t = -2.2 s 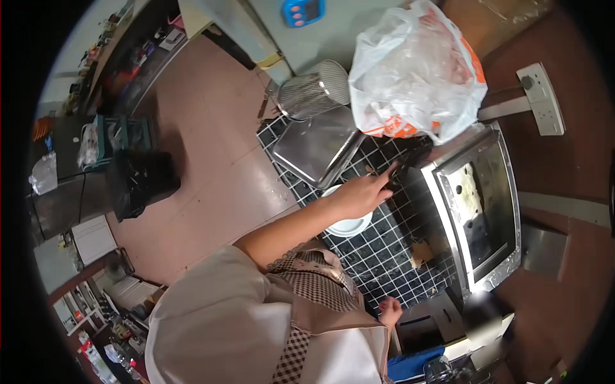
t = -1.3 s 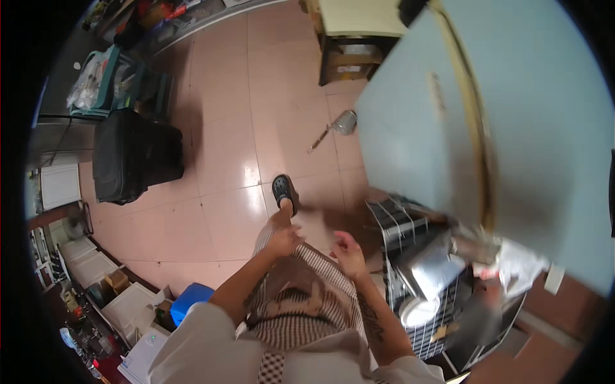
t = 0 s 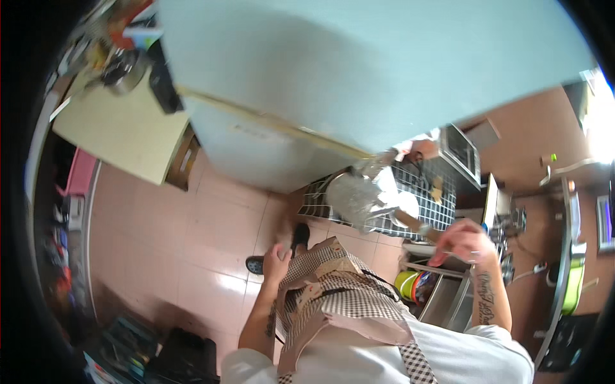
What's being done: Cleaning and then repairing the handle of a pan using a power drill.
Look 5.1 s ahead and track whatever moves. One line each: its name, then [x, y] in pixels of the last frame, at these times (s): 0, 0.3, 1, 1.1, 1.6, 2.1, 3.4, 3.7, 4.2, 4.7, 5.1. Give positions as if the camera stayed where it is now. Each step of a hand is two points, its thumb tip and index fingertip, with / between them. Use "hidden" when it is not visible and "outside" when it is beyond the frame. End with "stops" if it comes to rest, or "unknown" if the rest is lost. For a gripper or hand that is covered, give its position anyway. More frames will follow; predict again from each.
mesh noodle basket with wooden handle: [357, 201] [516, 184] [454, 141] [454, 141] [446, 149] [446, 149] [446, 149] [449, 141] [465, 137] [473, 121] [470, 122]
mesh noodle basket with wooden handle: [379, 162] [379, 162] [363, 150] [370, 157] [457, 178] [494, 160] [486, 135] [482, 139] stops
rectangular steel lid with black knob: [482, 133] [482, 133] [482, 133] [482, 133] [482, 133] [482, 133] [499, 171] [483, 174] [468, 165] [465, 157] [461, 155]
left hand: [289, 252]/[281, 244] [327, 213]/[317, 197] [323, 198]/[317, 194] [325, 207]/[320, 206] [419, 229]/[411, 210] [493, 144]/[491, 144] [497, 132]/[498, 128] [472, 125]/[472, 115] [485, 119]/[484, 116] stops
right hand: [456, 239]/[438, 244] [560, 224]/[553, 204] [477, 113]/[469, 115] [477, 114]/[469, 117] [486, 159]/[489, 148] [491, 180]/[489, 178] [490, 186]/[492, 183] [472, 178]/[470, 175] [461, 165]/[458, 163] [461, 163]/[459, 159] [460, 159]/[457, 156]

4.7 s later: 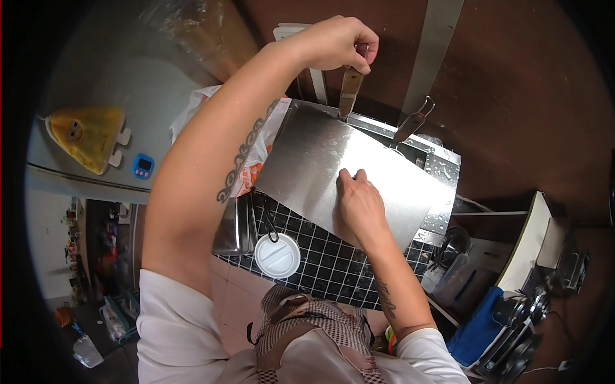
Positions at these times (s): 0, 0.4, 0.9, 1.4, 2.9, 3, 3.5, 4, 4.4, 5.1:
rectangular steel lid with black knob: [346, 178] [349, 174] [360, 186] stops
dark wok with black handle: [519, 359] [519, 359] [519, 359] [519, 359] [507, 383] outside outside [488, 378] outside outside
glass pan lid with black handle: [522, 360] [522, 360] [522, 360] [522, 360] outside outside outside [499, 379] outside outside
small round sink strainer: hidden hidden hidden hidden [415, 372] [415, 372] [415, 372] [408, 360] outside outside
left hand: [367, 70]/[360, 62] [366, 79]/[368, 65] [318, 133]/[314, 93] [303, 317]/[309, 307] [502, 372]/[498, 374] [497, 376]/[493, 377] outside/[490, 378] outside outside outside/[405, 383]
right hand: [349, 190]/[348, 182] [350, 181]/[348, 176] [357, 224]/[358, 209] [368, 343]/[370, 341] outside outside [401, 381]/[401, 379] [407, 363]/[405, 362] outside outside

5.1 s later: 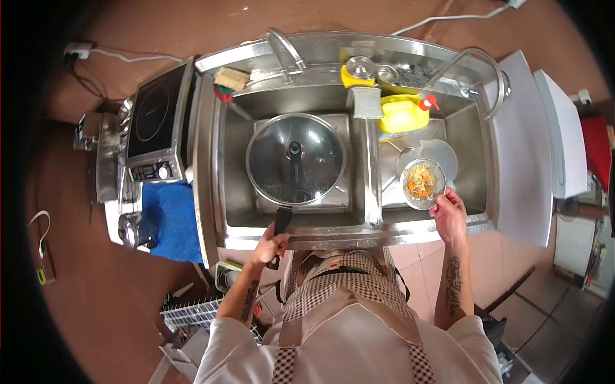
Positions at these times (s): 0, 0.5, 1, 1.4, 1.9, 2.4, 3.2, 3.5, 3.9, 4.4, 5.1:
dark wok with black handle: [295, 161] [304, 151] [299, 145] stops
glass pan lid with black handle: [295, 158] [305, 148] [299, 141] stops
small round sink strainer: [422, 182] [457, 210] [479, 245] [527, 341] outside outside [471, 340] [475, 339] [482, 337] [502, 259] [418, 146]
left hand: [285, 236]/[283, 231] [287, 206]/[288, 203] [276, 187]/[266, 175] [312, 238]/[302, 234] [487, 280]/[484, 279] [463, 311]/[461, 309] [450, 352]/[447, 350] [413, 370]/[410, 369] [402, 355]/[397, 355] [388, 350]/[384, 347] [426, 225]/[429, 219]
right hand: [440, 196]/[443, 195] [463, 229]/[466, 228] [477, 257]/[476, 257] [517, 349]/[519, 344] outside outside [468, 344]/[467, 342] [472, 347]/[473, 345] [481, 343]/[480, 345] [510, 254]/[509, 255] [426, 146]/[425, 146]

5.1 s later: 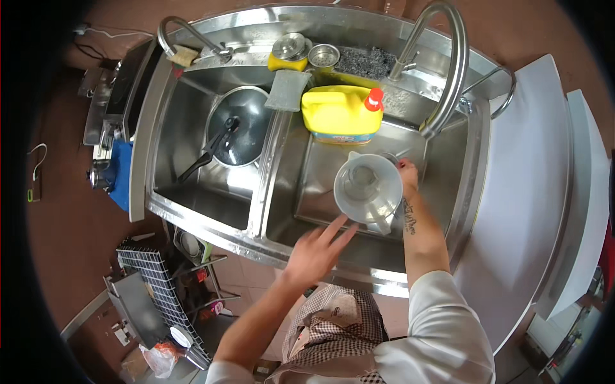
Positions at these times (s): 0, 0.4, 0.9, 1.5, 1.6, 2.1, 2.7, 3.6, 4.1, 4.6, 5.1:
small round sink strainer: [388, 160] [371, 172] stops
clear plastic pitcher: [368, 189] [343, 195] [360, 218] [248, 143] [224, 111] [340, 168] [165, 116] [170, 335] hidden hidden hidden
round white plastic lid: [182, 336] [182, 336] [182, 336] [182, 336] [182, 336] [182, 336] [182, 336] [156, 355] hidden hidden hidden
left hand: [323, 264]/[328, 258] [313, 245]/[322, 238] [305, 214]/[309, 200] [260, 120]/[267, 120] [261, 111]/[273, 118] [268, 167]/[263, 153] [167, 286]/[164, 284] [162, 353]/[156, 347] outside unknown
right hand: [398, 164]/[399, 163] [385, 165]/[385, 171] [373, 239]/[388, 232] [171, 179]/[181, 159] [159, 167]/[163, 148] [239, 164]/[262, 141] [114, 147]/[138, 155] [154, 337]/[160, 338] unknown

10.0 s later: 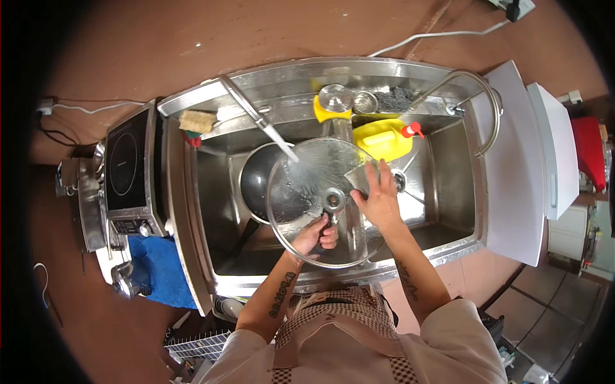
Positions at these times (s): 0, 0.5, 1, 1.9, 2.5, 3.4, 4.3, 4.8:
glass pan lid with black handle: [329, 202] [381, 199] [376, 210] [380, 209] [379, 231] [358, 230] [384, 215] [398, 222]
grey scouring pad: hidden [405, 180] [415, 152] [413, 145] [385, 172] hidden [378, 195] hidden
left hand: [326, 215]/[341, 215] [311, 209]/[331, 209] [309, 229]/[310, 218] [314, 224]/[315, 215] [318, 221]/[321, 210] [309, 203]/[314, 197] [326, 198]/[327, 193] [340, 202]/[340, 197]
right hand: [352, 195]/[364, 167] [402, 188]/[411, 173] [414, 146]/[413, 144] [418, 137]/[411, 137] [380, 165]/[381, 163] [348, 226]/[349, 201] [377, 200]/[384, 178] [375, 191]/[382, 171]

